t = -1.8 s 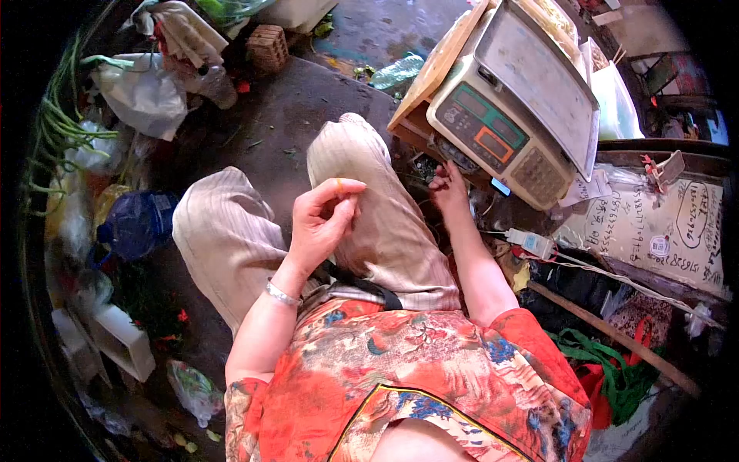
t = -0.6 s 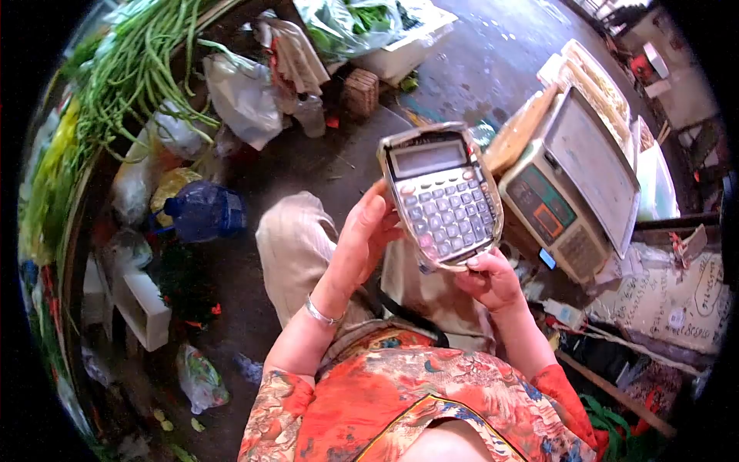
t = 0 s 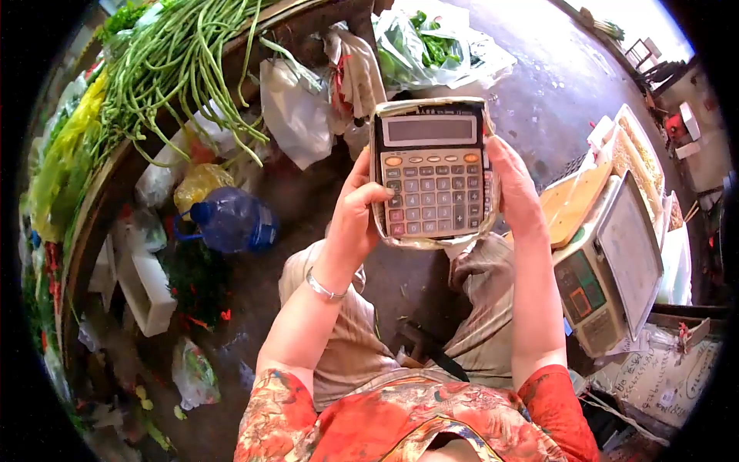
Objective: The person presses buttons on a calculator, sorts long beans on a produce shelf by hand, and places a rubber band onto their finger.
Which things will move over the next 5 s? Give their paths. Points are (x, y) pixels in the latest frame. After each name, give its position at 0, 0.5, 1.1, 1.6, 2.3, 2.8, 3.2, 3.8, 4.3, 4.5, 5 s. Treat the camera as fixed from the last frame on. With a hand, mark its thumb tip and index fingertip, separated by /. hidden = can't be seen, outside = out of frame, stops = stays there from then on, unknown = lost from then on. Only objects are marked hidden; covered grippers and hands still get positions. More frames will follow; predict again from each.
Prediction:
left hand: (388, 192)/(393, 139) (397, 183)/(405, 143) (401, 183)/(412, 145) (401, 181)/(410, 145) (402, 184)/(412, 141) (403, 182)/(411, 142) (405, 182)/(413, 143) (405, 188)/(413, 142) stops
right hand: (494, 140)/(472, 132) (476, 149)/(464, 145) (477, 155)/(468, 148) stops

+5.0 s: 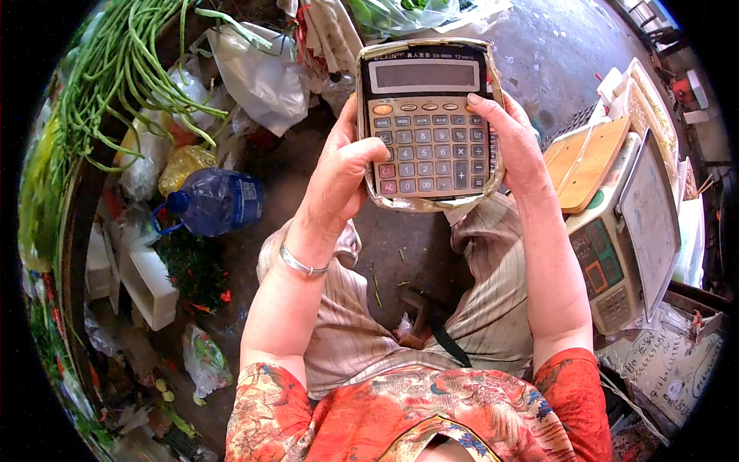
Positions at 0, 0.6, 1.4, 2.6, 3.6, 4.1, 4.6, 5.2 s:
left hand: (384, 151)/(388, 90) (393, 148)/(388, 90) (400, 152)/(390, 91) (404, 151)/(389, 92) (409, 152)/(388, 91) (409, 153)/(390, 91) (405, 148)/(391, 90) (380, 115)/(390, 96)

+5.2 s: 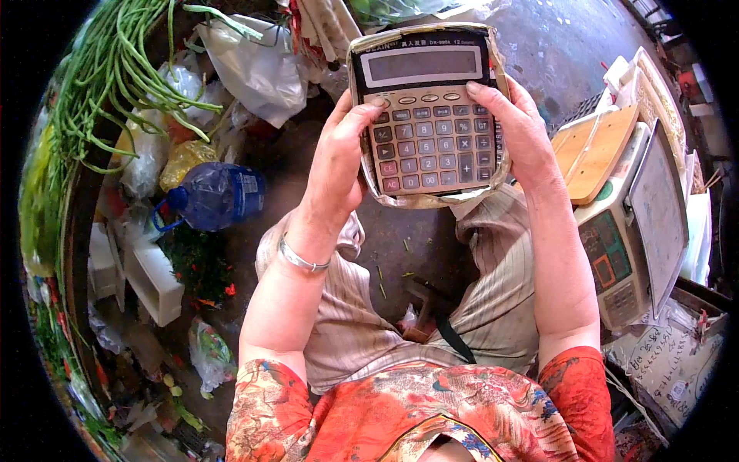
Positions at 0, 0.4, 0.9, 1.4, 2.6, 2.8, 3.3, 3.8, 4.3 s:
left hand: (376, 103)/(386, 83) (377, 100)/(388, 89) (380, 101)/(388, 88) (382, 101)/(386, 89) (401, 108)/(392, 90) (404, 110)/(390, 95) (400, 109)/(393, 90) (414, 111)/(404, 95) (415, 112)/(404, 92)
right hand: (476, 84)/(466, 71) (474, 86)/(465, 74) (474, 87)/(465, 75) (474, 87)/(463, 74) (468, 92)/(461, 75) (468, 92)/(460, 77) (468, 93)/(461, 76) (461, 98)/(458, 79) (459, 100)/(459, 79)

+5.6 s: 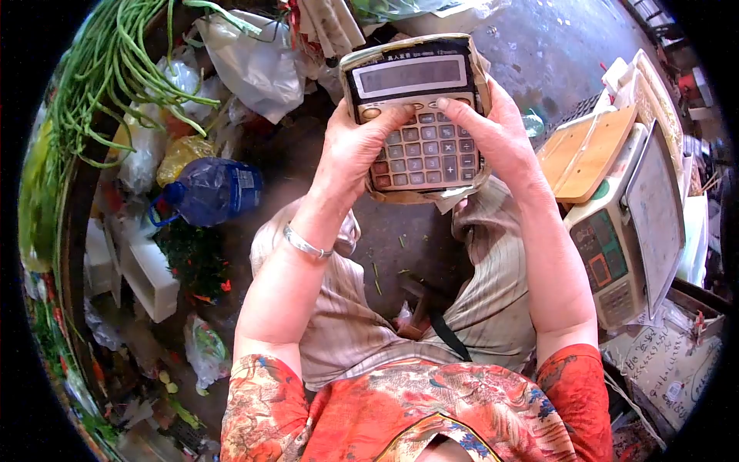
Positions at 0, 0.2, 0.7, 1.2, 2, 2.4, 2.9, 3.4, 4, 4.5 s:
taped desktop calculator: (417, 119) (417, 119) (420, 118) (421, 117) (427, 114) (427, 114) (425, 114) (429, 113) (450, 92) (452, 91)
left hand: (414, 108)/(398, 88) (413, 111)/(394, 89) (415, 114)/(394, 89) (402, 109)/(395, 86) (384, 98)/(389, 85) (378, 93)/(390, 85) (377, 92)/(389, 86) (381, 92)/(391, 87) (410, 146)/(399, 87) (409, 144)/(407, 92)
right hand: (447, 100)/(450, 75) (444, 103)/(448, 76) (443, 102)/(448, 78) (449, 94)/(452, 75) (466, 76)/(458, 72) (476, 68)/(460, 73) (470, 76)/(459, 75) (481, 73)/(465, 75) (520, 61)/(495, 58) (521, 62)/(495, 59)

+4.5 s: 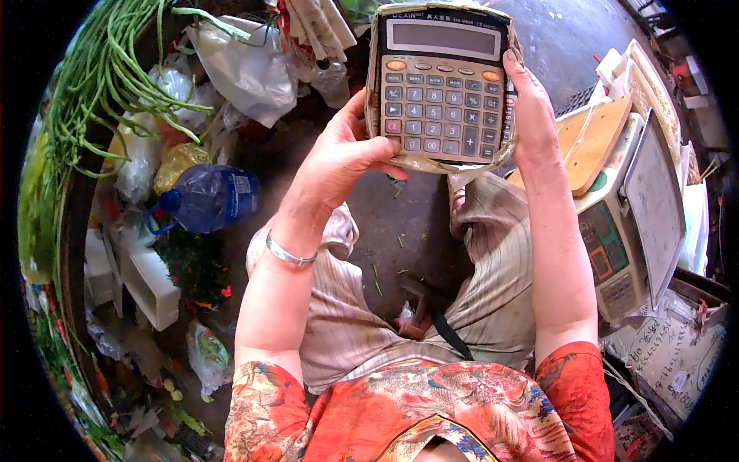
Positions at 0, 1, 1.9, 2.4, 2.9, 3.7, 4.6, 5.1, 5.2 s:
taped desktop calculator: (442, 88) (414, 107) (412, 113) (419, 111) (419, 112) (442, 101) (436, 100) (426, 102) (423, 100)
left hand: (400, 142)/(397, 90) (392, 102)/(390, 100) (408, 107)/(400, 90) (381, 101)/(389, 95) (375, 99)/(382, 96) (413, 162)/(390, 79) (402, 140)/(388, 83) (370, 99)/(380, 89) (369, 96)/(380, 89)
right hand: (512, 55)/(485, 53) (455, 78)/(448, 70) (438, 96)/(441, 75) (445, 97)/(448, 74) (445, 87)/(450, 73) (495, 60)/(476, 64) (488, 61)/(471, 65) (481, 59)/(457, 68) (477, 60)/(457, 70)

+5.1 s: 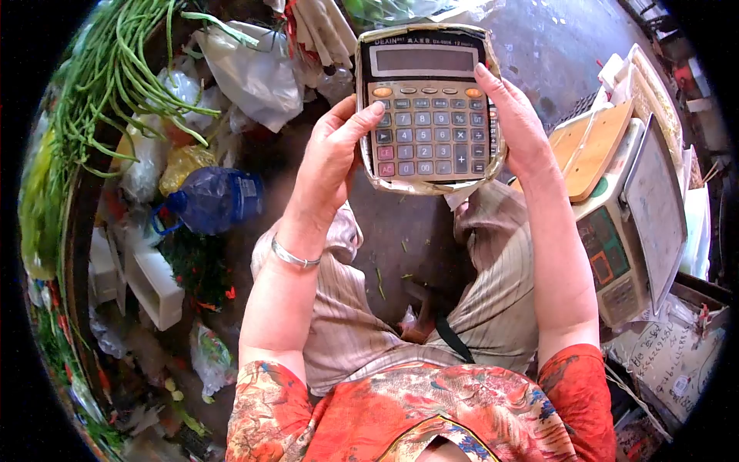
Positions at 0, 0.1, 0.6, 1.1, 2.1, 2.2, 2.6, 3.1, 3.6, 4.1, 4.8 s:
taped desktop calculator: (430, 110) (427, 108) (415, 102) (404, 94) (409, 95) (411, 97) (408, 97) (407, 97) (408, 98) (405, 98) (400, 103)
left hand: (376, 106)/(386, 96) (375, 104)/(386, 97) (354, 94)/(370, 88) (342, 90)/(363, 86) (338, 93)/(374, 88) (341, 92)/(376, 88) (342, 95)/(375, 94) (340, 99)/(374, 95) (339, 96)/(371, 94) (339, 96)/(372, 95) (318, 96)/(353, 91)
right hand: (483, 67)/(460, 76) (479, 69)/(460, 78) (465, 79)/(448, 79) (455, 91)/(442, 91) (465, 92)/(452, 101) (464, 93)/(451, 102) (463, 91)/(452, 102) (461, 92)/(450, 102) (462, 92)/(448, 103) (460, 93)/(448, 103) (467, 110)/(452, 118)

